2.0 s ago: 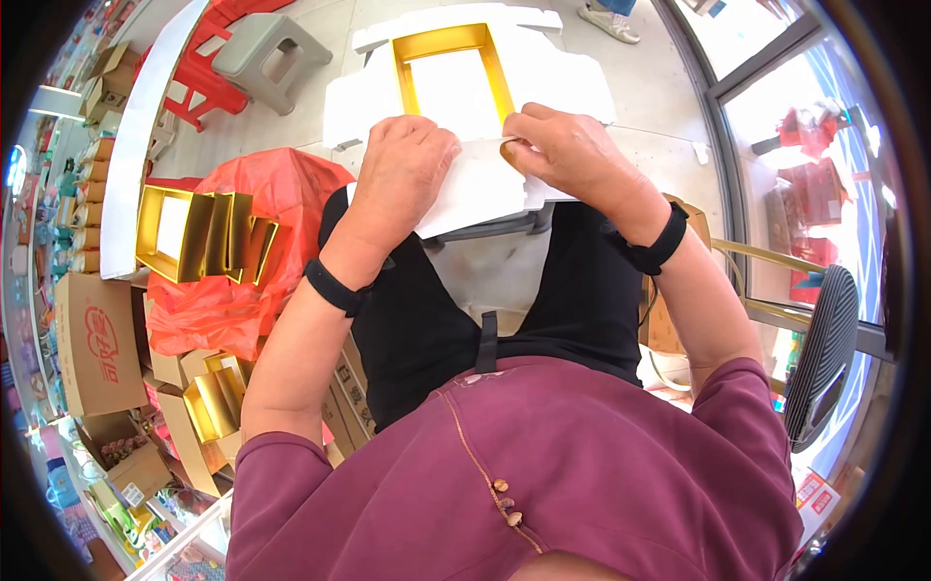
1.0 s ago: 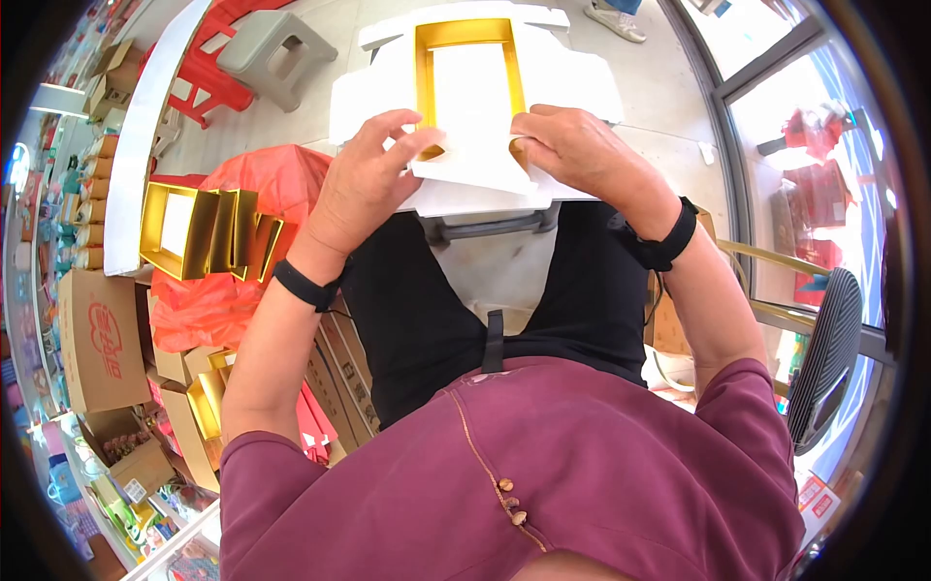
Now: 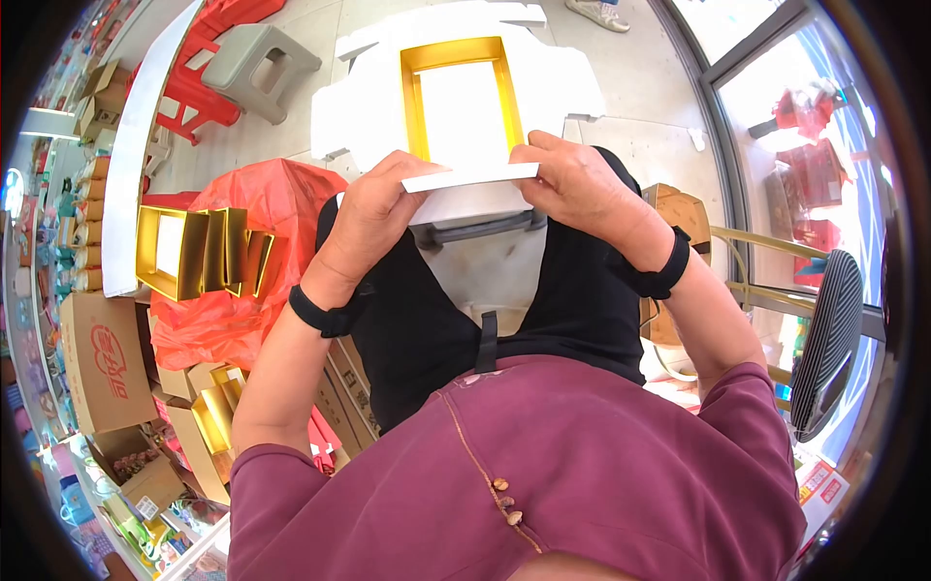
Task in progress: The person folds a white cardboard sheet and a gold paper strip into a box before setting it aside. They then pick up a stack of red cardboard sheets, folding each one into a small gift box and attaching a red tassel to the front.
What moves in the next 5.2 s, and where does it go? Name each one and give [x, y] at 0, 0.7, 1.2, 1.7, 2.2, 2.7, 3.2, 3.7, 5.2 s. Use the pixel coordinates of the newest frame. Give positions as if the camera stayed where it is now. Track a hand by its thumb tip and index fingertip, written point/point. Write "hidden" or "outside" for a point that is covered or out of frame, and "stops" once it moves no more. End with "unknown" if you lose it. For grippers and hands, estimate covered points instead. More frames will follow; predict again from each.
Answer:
gold cardboard box with white base: [461, 107] [456, 108] [456, 109] [453, 110] [442, 117] [417, 119] [198, 229] [104, 308] [131, 352]
gold cardboard box with white base: hidden hidden hidden hidden hidden [206, 431] [206, 431] [206, 431] [233, 455]
left hand: [430, 191]/[442, 171] [433, 172]/[417, 122] [436, 185]/[434, 165] [435, 191]/[430, 168] [420, 195]/[427, 173] [412, 199]/[413, 184] [282, 264]/[275, 253] [161, 300]/[139, 286] [264, 441]/[238, 444]
right hand: [519, 181]/[517, 166] [503, 165]/[512, 95] [506, 175]/[511, 141] [514, 179]/[521, 162] [516, 176]/[519, 168] [504, 177]/[504, 164] [389, 203]/[331, 152] [373, 235]/[326, 190] [377, 289]/[339, 273]

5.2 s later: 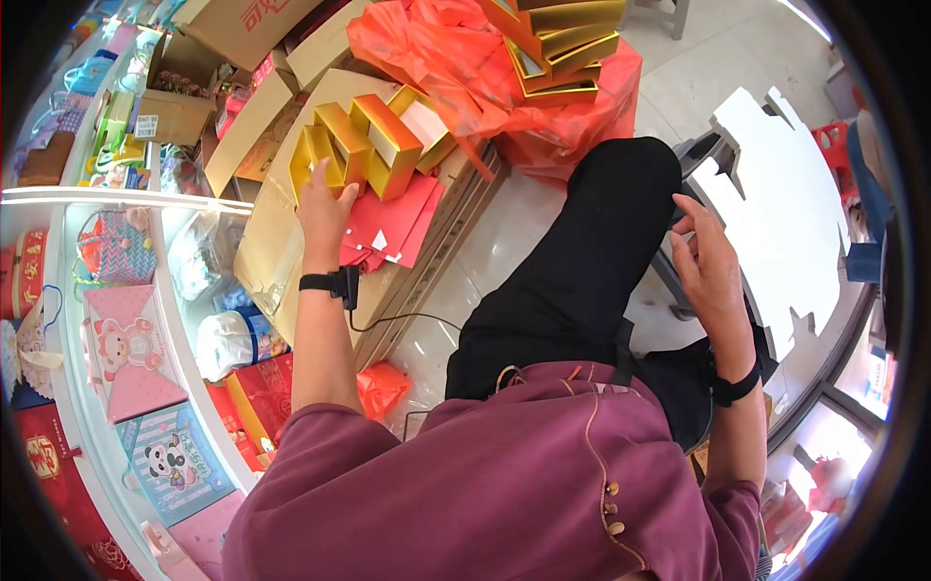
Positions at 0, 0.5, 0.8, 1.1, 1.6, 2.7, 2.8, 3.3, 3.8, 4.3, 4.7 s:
gold cardboard box with white base: [310, 163] [308, 153] [333, 110] [362, 90] [380, 85] [368, 86] [368, 84] [355, 85] [360, 111] [606, 111] [794, 147]
gold cardboard box with white base: [343, 144] [343, 144] [390, 95] [417, 93] [427, 100] [418, 93] [418, 91] [408, 87] [426, 125] [708, 223] [829, 261]
gold cardboard box with white base: [386, 145] [386, 145] [386, 145] [386, 145] [386, 145] [393, 136] [392, 137] [366, 157] [352, 211] [544, 208] [760, 168]
gold cardboard box with white base: [423, 126] [423, 126] [423, 126] [423, 126] [423, 126] [441, 141] [438, 141] [417, 147] [424, 196] [643, 271] [808, 279]
left hand: [350, 186]/[324, 160] [358, 157]/[348, 153] [386, 134]/[376, 129] [398, 119]/[391, 90] [347, 114]/[331, 103] [414, 143]/[416, 156] [408, 147]/[412, 160] [393, 174]/[399, 176] [380, 232]/[377, 228] [537, 242]/[549, 228] [727, 196]/[746, 175]
right hand: [680, 241]/[679, 197] [675, 243]/[677, 204] [674, 246]/[676, 210] [681, 250]/[683, 215] [677, 250]/[677, 216] [687, 265]/[688, 232] [686, 265]/[687, 233] [678, 263]/[679, 230] [650, 238]/[660, 185] [778, 281]/[784, 217] [853, 292]/[848, 264]

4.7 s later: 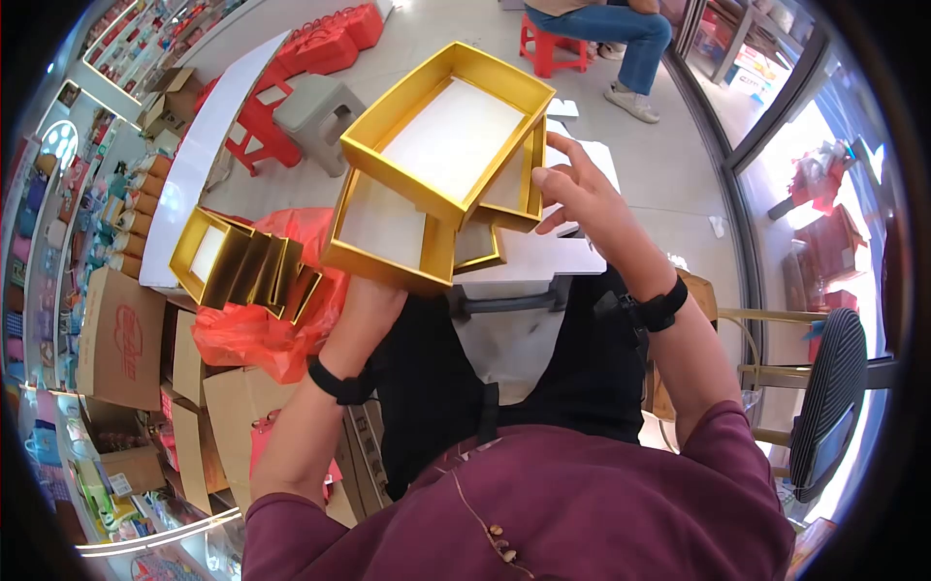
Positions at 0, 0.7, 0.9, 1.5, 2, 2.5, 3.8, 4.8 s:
gold cardboard box with white base: [448, 134] [534, 122] [522, 119] [517, 118] [555, 89] [444, 139] stops
gold cardboard box with white base: [512, 182] [579, 163] [568, 157] [451, 175] stops
gold cardboard box with white base: [390, 229] [386, 153] [401, 133] [410, 121] [421, 103] [355, 315] stops
gold cardboard box with white base: [476, 247] [449, 163] [453, 154] [387, 324] stops
stack of red cardboard sheets: [271, 439] [271, 439] [271, 439] [271, 439] [271, 439] [271, 439] [293, 457] [284, 441]
left hand: [410, 264]/[404, 234] [396, 209]/[397, 178] [399, 178]/[401, 166] [354, 162]/[346, 127] [387, 157]/[385, 142] [414, 181]/[380, 132] [286, 492]/[302, 508] [278, 463]/[288, 464]
right hand: [539, 170]/[544, 142] [604, 144]/[592, 133] [592, 135]/[582, 132] [564, 151]/[563, 110] [591, 142]/[593, 132] [600, 157]/[606, 113] [415, 321]/[415, 314] [436, 331]/[440, 330]

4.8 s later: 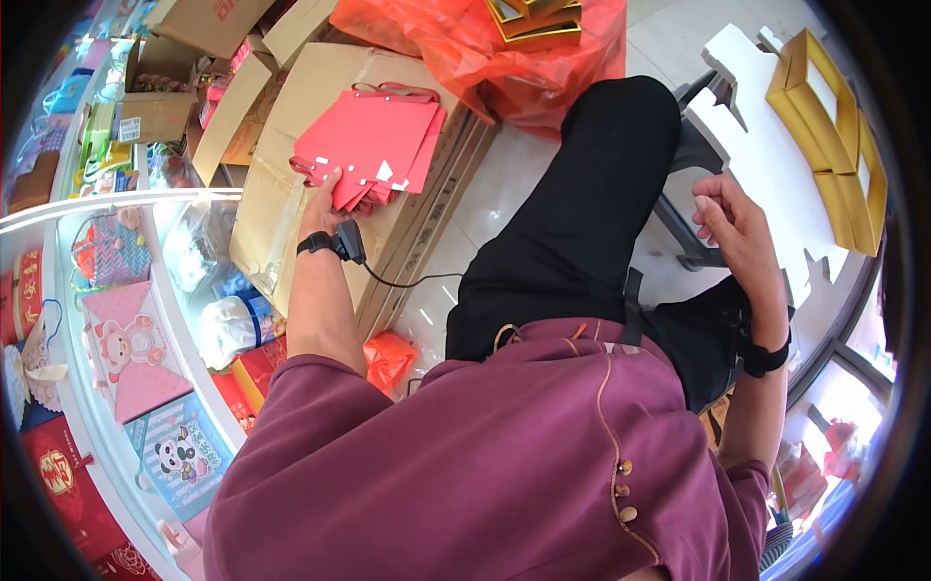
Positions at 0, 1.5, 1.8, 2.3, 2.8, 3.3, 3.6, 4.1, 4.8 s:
stack of red cardboard sheets: [370, 145] [358, 130] [337, 138] [311, 164] [286, 173] [382, 100] [715, 186] [750, 206] [785, 280]
left hand: [337, 164]/[342, 173] [332, 161]/[337, 158] [311, 180]/[313, 171] [279, 209]/[283, 196] [260, 229]/[262, 211] [323, 200]/[283, 160] [430, 87]/[493, 55] [547, 106]/[555, 69] [713, 154]/[709, 176]
right hand: [702, 199]/[697, 199] [690, 217]/[686, 216] [685, 214]/[683, 214] [678, 220]/[676, 219] [668, 222]/[668, 222] [626, 190]/[602, 198] [670, 201]/[631, 197] [754, 265]/[747, 256] [799, 342]/[783, 298]

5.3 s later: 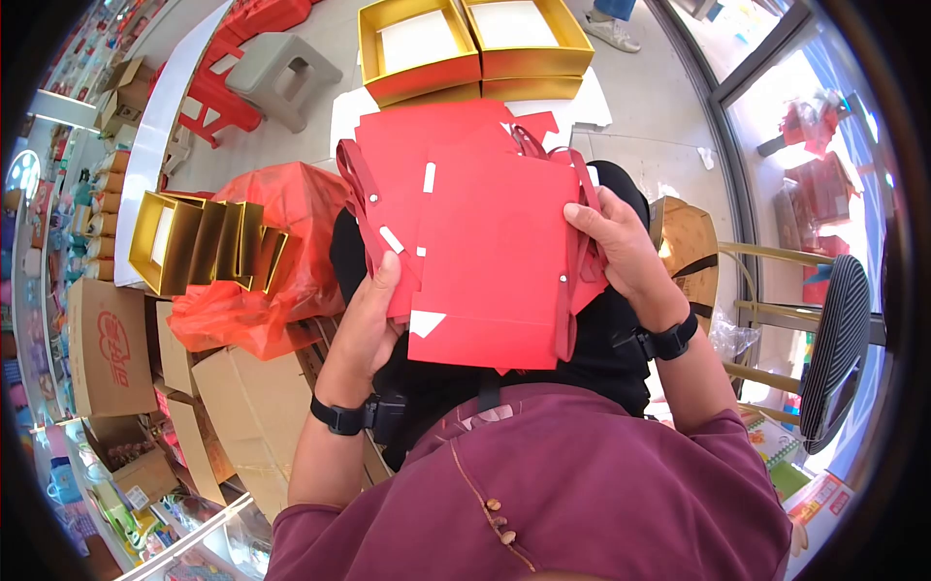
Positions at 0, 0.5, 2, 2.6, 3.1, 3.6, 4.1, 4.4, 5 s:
stack of red cardboard sheets: [473, 232] [478, 234] [381, 313] [393, 327] [388, 321] [387, 321] [382, 324] [389, 323] [468, 301]
red cardboard sheet with handle: [495, 261] [513, 258] [415, 328] [419, 329] [419, 322] [415, 324] [402, 329] [401, 330] [368, 334]
left hand: [387, 249]/[415, 238] [429, 252]/[445, 235] [323, 333]/[335, 309] [341, 356]/[350, 339] [356, 353]/[354, 329] [337, 343]/[325, 317] [331, 318]/[305, 287] [325, 299]/[314, 284] [241, 297]/[253, 300]
right hand: [573, 199]/[564, 195] [583, 197]/[586, 185] [447, 276]/[439, 265] [450, 267]/[452, 255] [453, 253]/[453, 226] [444, 250]/[441, 213] [432, 243]/[417, 220] [437, 243]/[425, 221] [455, 214]/[439, 235]

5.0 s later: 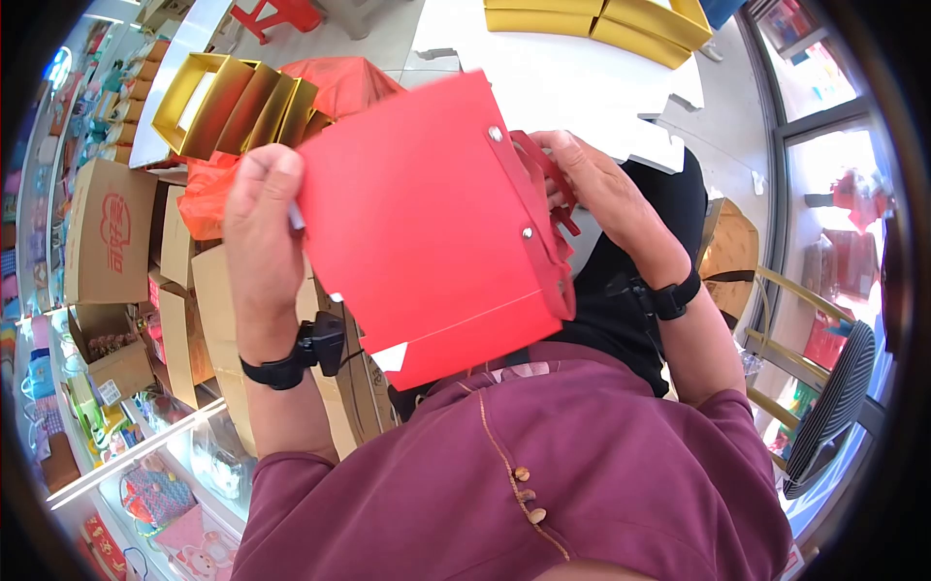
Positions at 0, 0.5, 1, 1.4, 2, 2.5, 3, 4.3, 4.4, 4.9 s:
stack of red cardboard sheets: [559, 218] [472, 280] stops
red cardboard sheet with handle: [429, 229] [436, 154] [469, 178] [453, 174] [466, 181] [495, 137] [517, 112] [507, 104] [504, 95] [517, 126]
left hand: [286, 154]/[299, 162] [281, 113]/[296, 115] [399, 143]/[414, 125] [389, 138]/[401, 121] [407, 154]/[420, 144] [359, 142]/[341, 117] [425, 206]/[412, 181] [437, 167]/[416, 136] [428, 157]/[408, 126] [428, 158]/[413, 114]
right hand: [558, 129]/[524, 150] [596, 111]/[564, 108] [584, 148]/[572, 142] [563, 182]/[575, 155] [564, 186]/[567, 186] [604, 177]/[586, 173] [613, 158]/[593, 150] [529, 228]/[518, 208] [534, 226]/[523, 212] [662, 166]/[668, 105]

